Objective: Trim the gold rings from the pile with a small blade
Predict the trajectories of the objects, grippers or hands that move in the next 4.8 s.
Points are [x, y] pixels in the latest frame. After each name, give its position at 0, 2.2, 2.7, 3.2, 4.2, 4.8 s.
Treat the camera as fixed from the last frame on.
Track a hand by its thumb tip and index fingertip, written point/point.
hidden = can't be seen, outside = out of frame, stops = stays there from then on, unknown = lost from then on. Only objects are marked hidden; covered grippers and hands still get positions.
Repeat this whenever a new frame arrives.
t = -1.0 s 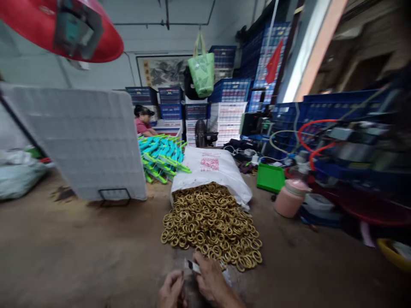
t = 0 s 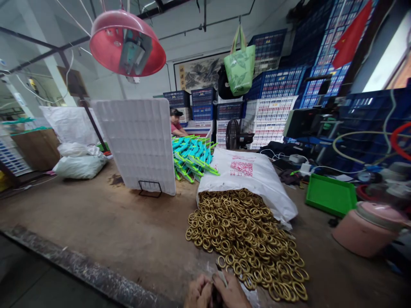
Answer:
small blade with white handle: [222, 278] hidden hidden hidden [223, 283] [211, 290]

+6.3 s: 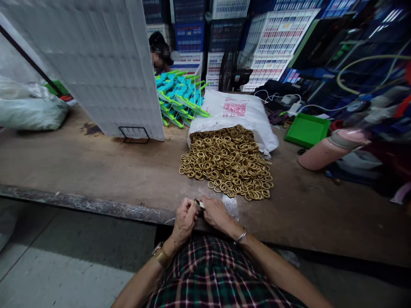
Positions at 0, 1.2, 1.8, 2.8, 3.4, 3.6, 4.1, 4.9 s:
small blade with white handle: [200, 204] [209, 189] [212, 193] [203, 203] [211, 184] [216, 175] [215, 173] [205, 190]
small stack of gold rings: hidden [188, 217] hidden hidden [191, 218] [190, 218] [187, 219] [185, 205]
gold ring: [211, 185] hidden [200, 199] [198, 202] hidden hidden hidden hidden
left hand: [198, 203]/[196, 211] [193, 201]/[192, 203] [199, 196]/[199, 201] [198, 200]/[197, 204] [195, 200]/[196, 208] [193, 200]/[195, 207] [194, 203]/[193, 206] [196, 197]/[196, 201]
right hand: [206, 206]/[202, 203] [214, 192]/[211, 191] [202, 195]/[205, 201] [209, 208]/[202, 205] [216, 189]/[212, 187] [218, 179]/[216, 176] [219, 177]/[217, 173] [197, 192]/[200, 202]

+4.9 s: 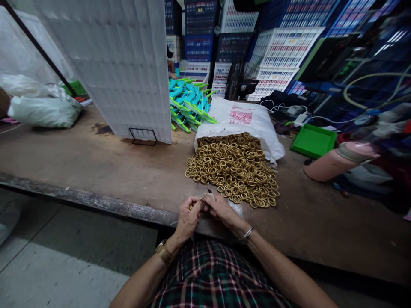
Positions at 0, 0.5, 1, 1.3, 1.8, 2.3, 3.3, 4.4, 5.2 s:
small blade with white handle: [211, 194] [209, 197] [211, 196] [211, 197] [211, 199] [204, 207] [206, 182] [214, 196] [209, 206]
small stack of gold rings: [191, 207] [193, 214] [196, 222] [195, 222] [196, 224] [193, 223] [188, 221] hidden hidden
left hand: [203, 200]/[203, 205] [203, 203]/[202, 207] [201, 204]/[202, 209] [201, 206]/[203, 209] [202, 206]/[202, 212] [201, 205]/[200, 210] [191, 205]/[194, 210] [206, 202]/[205, 206] [206, 201]/[204, 206]
right hand: [204, 195]/[206, 205] [203, 199]/[206, 205] [203, 199]/[203, 205] [203, 199]/[202, 206] [205, 199]/[204, 206] [211, 212]/[203, 209] [208, 184]/[205, 183] [206, 199]/[211, 206] [214, 211]/[208, 211]

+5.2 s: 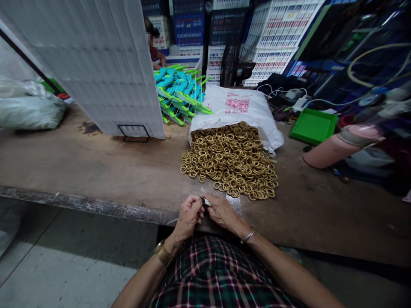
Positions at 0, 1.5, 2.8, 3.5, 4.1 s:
small blade with white handle: [206, 202] [204, 181] [200, 200] [197, 195] [194, 201]
gold ring: hidden [200, 183] [194, 199] [190, 200] [188, 201]
left hand: [202, 199]/[200, 204] [190, 198]/[189, 202] [194, 196]/[194, 200] [191, 200]/[190, 206] [188, 201]/[188, 205]
right hand: [211, 208]/[205, 207] [203, 182]/[201, 181] [204, 204]/[200, 202] [204, 198]/[200, 196] [201, 204]/[195, 202]

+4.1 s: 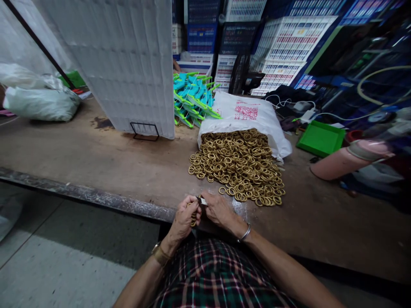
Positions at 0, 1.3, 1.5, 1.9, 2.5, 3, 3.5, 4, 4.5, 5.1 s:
small blade with white handle: [202, 201] [205, 180] [211, 184] [215, 189] [217, 189] [218, 190] [219, 190] [210, 200] [211, 190] [213, 188]
small stack of gold rings: [193, 220] [187, 213] [188, 212] [198, 211] [199, 201] [204, 217] [203, 218] [201, 218] [199, 217] [196, 214]
gold ring: hidden hidden [204, 184] [208, 189] [209, 189] [211, 199] [210, 198] [208, 199] hidden hidden
left hand: [199, 200]/[197, 204] [189, 197]/[192, 198] [191, 197]/[192, 201] [204, 191]/[203, 191] [210, 195]/[209, 200] [211, 197]/[210, 202] [209, 197]/[209, 203] [209, 198]/[207, 206] [203, 199]/[203, 206] [203, 201]/[202, 199]
right hand: [209, 204]/[202, 202] [206, 181]/[204, 180] [209, 185]/[207, 185] [212, 189]/[209, 190] [210, 190]/[213, 200] [211, 192]/[213, 201] [212, 192]/[212, 200] [215, 206]/[209, 202] [212, 192]/[211, 189] [214, 192]/[211, 189]

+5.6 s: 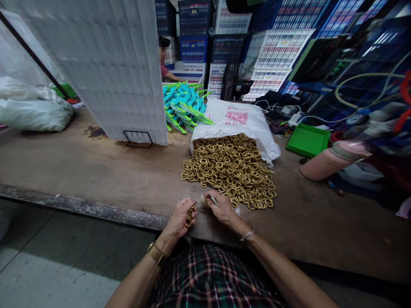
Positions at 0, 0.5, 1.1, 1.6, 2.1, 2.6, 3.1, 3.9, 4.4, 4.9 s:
small blade with white handle: [213, 199] [207, 202] [208, 198] [206, 200] [202, 206] [199, 198] [205, 196] [204, 201] [204, 199] [206, 197]
small stack of gold rings: [189, 217] [192, 222] [190, 210] [193, 226] [192, 227] [190, 230] [187, 224] [191, 226] [186, 215] [190, 230]
gold ring: [204, 202] [202, 203] [199, 205] [199, 205] [198, 204] [196, 207] [195, 204] [195, 210] [197, 212] [196, 206]
left hand: [196, 199]/[194, 203] [200, 202]/[200, 206] [200, 204]/[200, 208] [201, 205]/[200, 210] [198, 203]/[198, 207] [197, 206]/[196, 211] [192, 203]/[195, 207] [195, 205]/[193, 209] [198, 208]/[197, 212] [196, 206]/[194, 210]
right hand: [206, 199]/[205, 201] [206, 203]/[199, 201] [201, 199]/[202, 207] [200, 199]/[201, 206] [206, 211]/[201, 210] [206, 205]/[201, 201] [196, 201]/[195, 208] [196, 201]/[197, 207] [196, 203]/[201, 211] [200, 200]/[200, 208]

